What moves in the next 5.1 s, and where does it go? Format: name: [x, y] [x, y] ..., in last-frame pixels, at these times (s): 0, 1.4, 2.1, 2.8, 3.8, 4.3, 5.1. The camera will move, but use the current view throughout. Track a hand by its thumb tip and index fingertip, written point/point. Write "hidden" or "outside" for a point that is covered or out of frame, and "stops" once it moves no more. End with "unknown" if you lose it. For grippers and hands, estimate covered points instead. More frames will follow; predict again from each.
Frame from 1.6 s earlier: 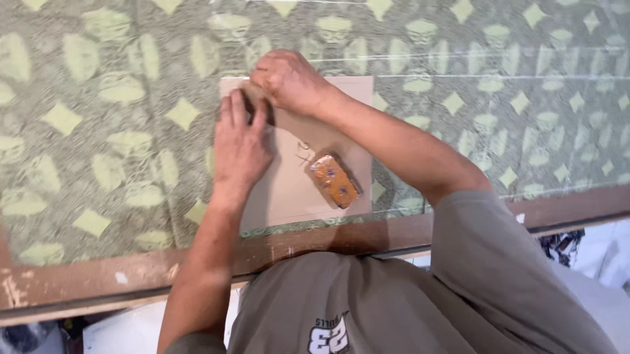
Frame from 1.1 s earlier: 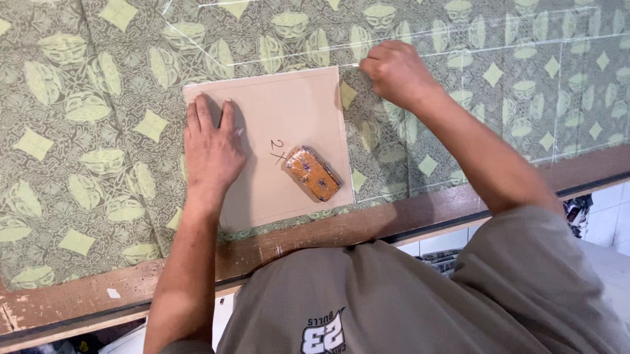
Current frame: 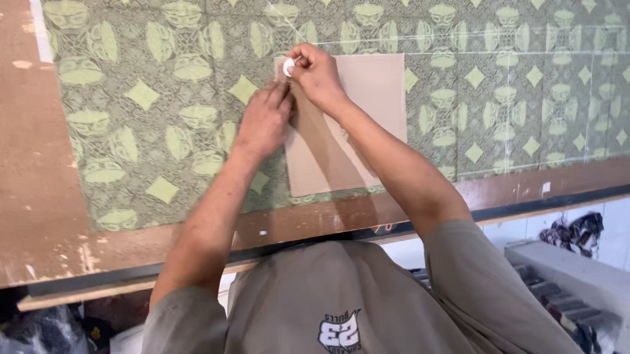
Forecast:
small white tailor's chalk: [288, 67] [281, 76] [291, 165] [295, 201] hidden hidden [436, 173]
left hand: [288, 116]/[290, 94] [260, 86]/[272, 56] [266, 89]/[276, 79] [290, 165]/[290, 139] [290, 183]/[298, 147] [295, 185]/[311, 161] [293, 185]/[310, 162]
right hand: [290, 70]/[291, 61] [284, 78]/[287, 74] [292, 168]/[295, 167] [295, 201]/[299, 200] [304, 199]/[295, 196] [358, 187]/[347, 183] [450, 178]/[441, 170]

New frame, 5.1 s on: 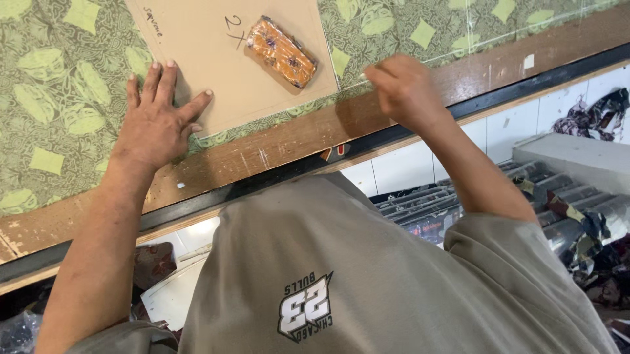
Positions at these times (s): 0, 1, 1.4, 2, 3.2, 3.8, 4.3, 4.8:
square cardboard template marked 2X: [234, 34] [233, 32] [136, 43] [53, 84] [16, 104] stops
orange plastic-wrapped weight block: [281, 54] [273, 48] [336, 24] [358, 32] stops
small white tailor's chalk: [363, 76] hidden hidden [289, 36] [122, 113] [115, 121] stops
left hand: [199, 128]/[211, 95] [197, 101]/[154, 72] [102, 127]/[72, 111] [25, 156]/outside outside outside outside outside
right hand: [382, 79]/[368, 71] [271, 76]/[271, 22] [323, 46]/outside [268, 72]/[276, 38] [131, 138]/[112, 117] [133, 142]/[109, 123] [132, 142]/[107, 123] [129, 141]/[104, 124]

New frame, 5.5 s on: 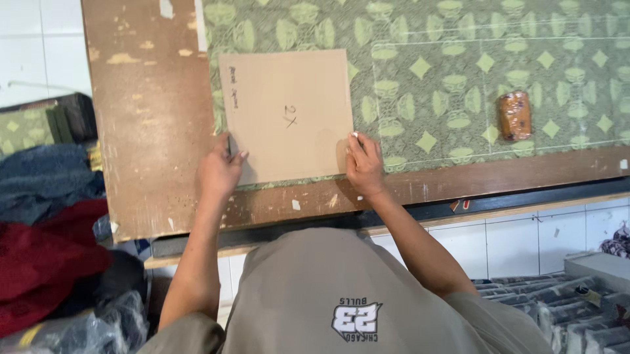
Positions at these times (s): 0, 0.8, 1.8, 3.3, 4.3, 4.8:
square cardboard template marked 2X: [287, 116] [120, 211] [9, 336] outside outside outside
orange plastic-wrapped weight block: [515, 115] [515, 115] [285, 139] [143, 116] outside outside
left hand: [244, 154]/[224, 135] [128, 297]/[118, 296] outside outside outside outside
right hand: [350, 150]/[350, 134] [547, 108]/[544, 115] [283, 163]/[310, 146] [126, 134]/[171, 127] outside outside

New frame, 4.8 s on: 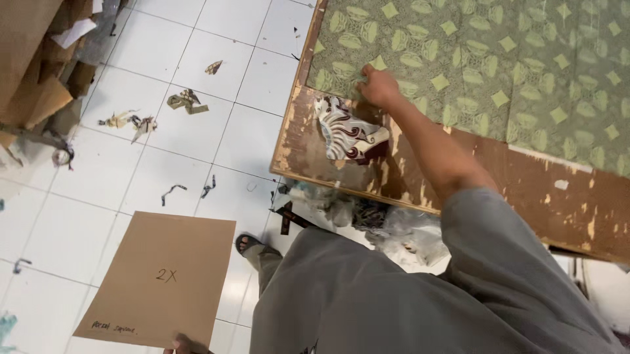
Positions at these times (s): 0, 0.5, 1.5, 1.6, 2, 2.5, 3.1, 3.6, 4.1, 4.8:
square cardboard template marked 2X: [164, 276] [73, 205] outside outside outside outside [371, 42] stops
left hand: [174, 343]/[170, 348] [63, 252]/[61, 256] outside outside outside outside outside outside/[367, 4] stops
right hand: [357, 85]/[364, 72] [338, 88]/[345, 86] [294, 9]/[291, 19] [289, 4]/[289, 8] [293, 5]/[298, 9] [335, 42]/[338, 46] [343, 82]/[348, 95] [341, 79]/[348, 92] [341, 75]/[355, 89] [340, 75]/[357, 88]

